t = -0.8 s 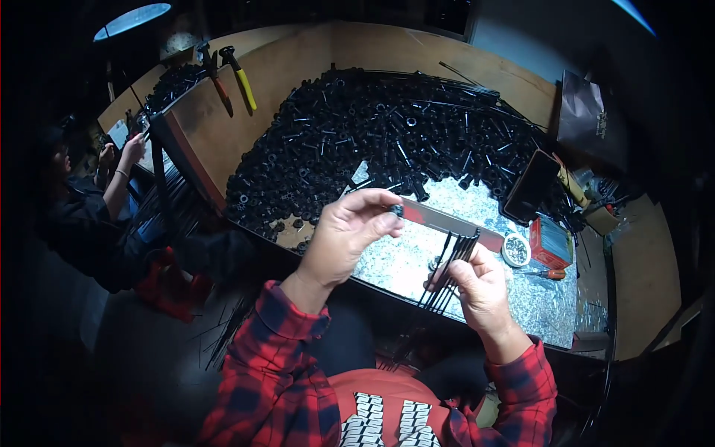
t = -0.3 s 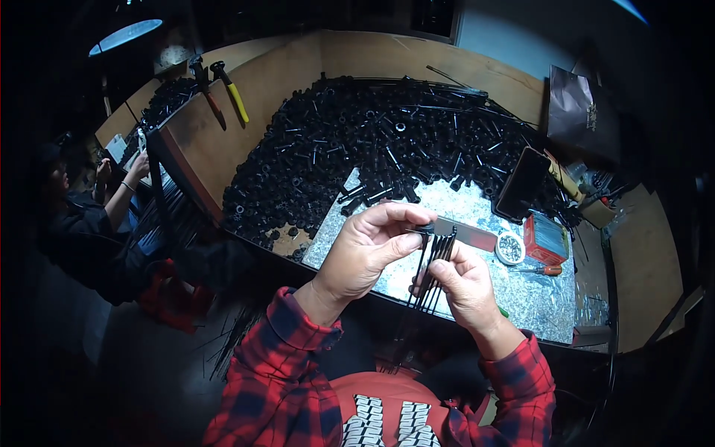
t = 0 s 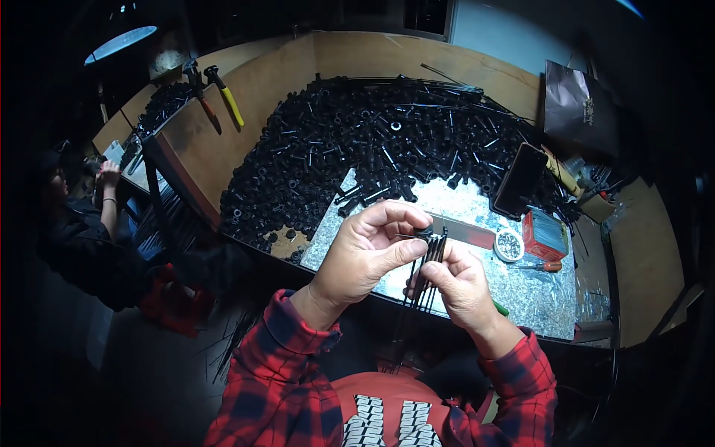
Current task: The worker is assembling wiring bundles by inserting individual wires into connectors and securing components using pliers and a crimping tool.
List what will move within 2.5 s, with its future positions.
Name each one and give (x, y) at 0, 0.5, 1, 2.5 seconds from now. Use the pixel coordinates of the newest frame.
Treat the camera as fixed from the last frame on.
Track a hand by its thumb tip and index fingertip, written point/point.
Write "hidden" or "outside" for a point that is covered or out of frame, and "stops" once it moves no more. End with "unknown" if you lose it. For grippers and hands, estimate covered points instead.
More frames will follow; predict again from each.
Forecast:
bundle of thin black rods: (420, 288) (415, 295) (415, 304) (378, 353)
small round black plastic connector: (426, 234) (429, 238) (426, 251) (390, 268)
left hand: (421, 246)/(424, 223) (414, 243)/(421, 228) (419, 262)/(434, 236) (412, 276)/(408, 260)
right hand: (429, 262)/(423, 261) (427, 265)/(412, 266) (427, 272)/(412, 281) (403, 295)/(423, 294)

